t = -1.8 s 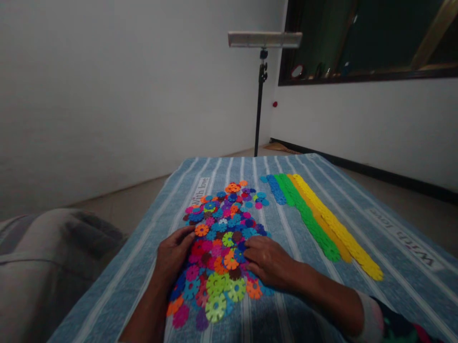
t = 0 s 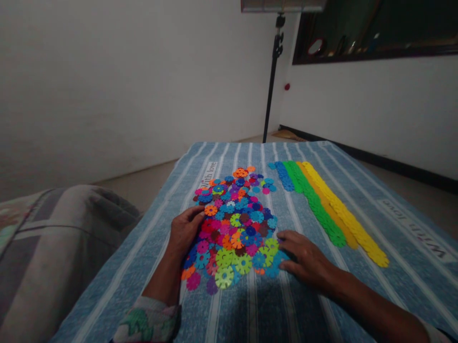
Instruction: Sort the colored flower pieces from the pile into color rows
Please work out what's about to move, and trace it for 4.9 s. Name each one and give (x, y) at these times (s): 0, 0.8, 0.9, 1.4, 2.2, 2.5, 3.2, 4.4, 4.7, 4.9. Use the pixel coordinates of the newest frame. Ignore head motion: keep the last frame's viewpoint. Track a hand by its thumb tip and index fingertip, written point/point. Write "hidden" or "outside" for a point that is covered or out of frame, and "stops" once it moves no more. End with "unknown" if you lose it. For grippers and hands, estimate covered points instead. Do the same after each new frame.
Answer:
right hand: (282, 264)/(276, 254) (291, 181)/(290, 183) (290, 182)/(289, 184) (289, 181)/(286, 182) (228, 235)/(230, 233) (234, 209)/(236, 213) (223, 189)/(224, 183) (289, 182)/(287, 187) stops

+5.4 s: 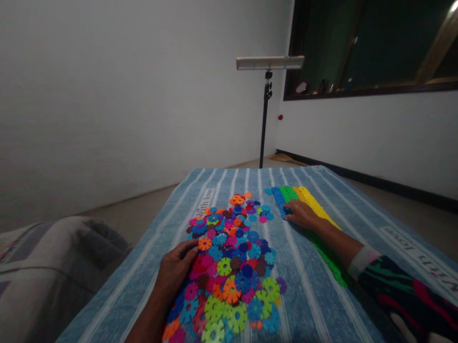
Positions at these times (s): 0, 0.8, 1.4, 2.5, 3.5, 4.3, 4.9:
blue plastic flower piece: (286, 211) (287, 221) (287, 221) hidden hidden hidden hidden
blue plastic flower piece: hidden (200, 234) (197, 238) (287, 218) (279, 219) (288, 222) hidden
blue plastic flower piece: hidden hidden hidden (213, 220) (213, 220) (213, 221) (264, 212)
right hand: (285, 218)/(284, 211) (228, 230)/(228, 231) (202, 236)/(205, 238) (289, 213)/(290, 216) (281, 220)/(280, 223) (212, 225)/(217, 221) (265, 210)/(263, 213)

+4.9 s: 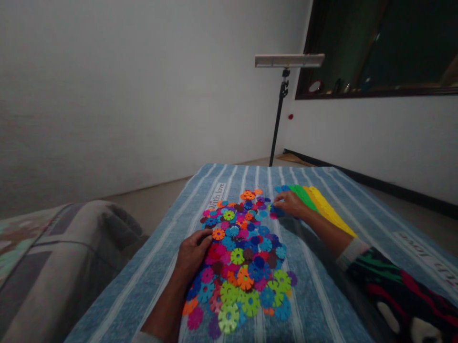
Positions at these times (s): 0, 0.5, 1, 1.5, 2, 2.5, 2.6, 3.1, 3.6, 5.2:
blue plastic flower piece: (276, 207) (299, 214) (299, 214) (298, 213) (298, 213) (298, 213) hidden hidden hidden hidden
blue plastic flower piece: hidden hidden hidden hidden hidden (293, 205) (296, 209) (300, 213) (297, 219) (296, 217)
left hand: (213, 237)/(214, 234) (213, 235)/(214, 233) (220, 222)/(220, 222) (285, 208)/(287, 209) (287, 209)/(287, 211) (292, 208)/(293, 207) (291, 209)/(294, 208) (295, 219)/(296, 219) (291, 222)/(291, 224) (291, 222)/(290, 223)
right hand: (275, 205)/(273, 208) (299, 212)/(298, 214) (296, 217)/(302, 215) (297, 217)/(300, 213) (300, 217)/(302, 214) (299, 219)/(301, 218) (300, 219)/(301, 217) (304, 216)/(300, 212) (298, 213)/(301, 213) unknown

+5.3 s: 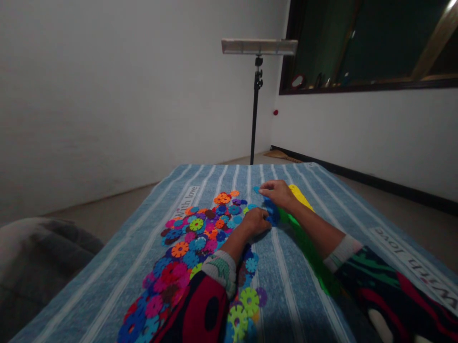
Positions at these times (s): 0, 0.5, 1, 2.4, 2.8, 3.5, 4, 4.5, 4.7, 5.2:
left hand: (268, 226)/(267, 228) (270, 219)/(269, 218) (268, 219)/(269, 216) (194, 250)/(196, 255) (136, 279)/(144, 273) (135, 288)/(144, 280) (147, 294)/(153, 290) (153, 311)/(149, 309) (156, 318)/(148, 316) (159, 320)/(138, 324)
right hand: (260, 193)/(259, 193) (280, 213)/(278, 213) (280, 219)/(283, 218) (252, 278)/(248, 274) (254, 276)/(249, 269) stops

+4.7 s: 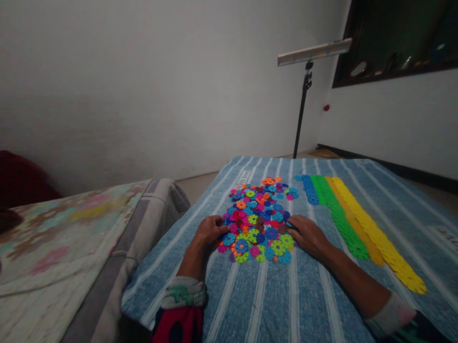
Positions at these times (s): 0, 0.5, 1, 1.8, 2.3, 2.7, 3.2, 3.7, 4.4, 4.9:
blue plastic flower piece: (290, 225) (289, 224) (290, 225) (278, 212) (271, 204) (312, 196) (313, 197) (311, 195) hidden hidden
blue plastic flower piece: hidden hidden hidden (228, 220) (231, 215) (230, 214) (229, 213) (242, 215) (303, 198) (312, 199)
left hand: (230, 229)/(225, 228) (232, 228)/(222, 227) (231, 223)/(225, 227) (230, 219)/(231, 224) (231, 216)/(229, 220) (231, 215)/(228, 222) (230, 215)/(227, 222) (239, 219)/(237, 227) (232, 215)/(232, 222) (231, 216)/(229, 226)
right hand: (290, 229)/(285, 224) (290, 230)/(286, 223) (289, 229)/(286, 223) (264, 220)/(260, 212) (273, 207)/(269, 208) (313, 193)/(310, 196) (315, 192)/(312, 192) unknown

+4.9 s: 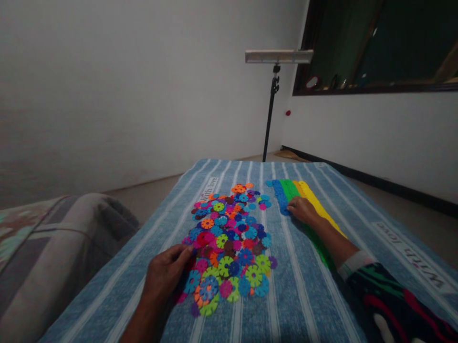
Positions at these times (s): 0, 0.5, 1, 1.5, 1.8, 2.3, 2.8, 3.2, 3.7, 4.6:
blue plastic flower piece: (209, 288) (209, 288) (209, 288) (209, 288) (209, 288) (213, 292) (214, 287) (268, 219) (286, 212) (285, 212)
blue plastic flower piece: hidden hidden hidden hidden hidden (181, 295) (188, 286) (215, 230) (219, 229) (238, 239)
left hand: (195, 248)/(193, 260) (188, 250)/(187, 260) (185, 256)/(182, 265) (189, 266)/(188, 271) (189, 267)/(188, 272) (182, 301)/(178, 292) (190, 281)/(178, 283) (222, 231)/(212, 236) (221, 230)/(215, 234) (238, 242)/(231, 246)
right hand: (288, 208)/(288, 212) (291, 205)/(288, 208) (245, 258)/(245, 263) (230, 274)/(233, 283) (212, 304)/(209, 290) (215, 294)/(215, 288) (220, 280)/(222, 286) (270, 217)/(267, 221) (288, 208)/(286, 212) (243, 240)/(240, 239)

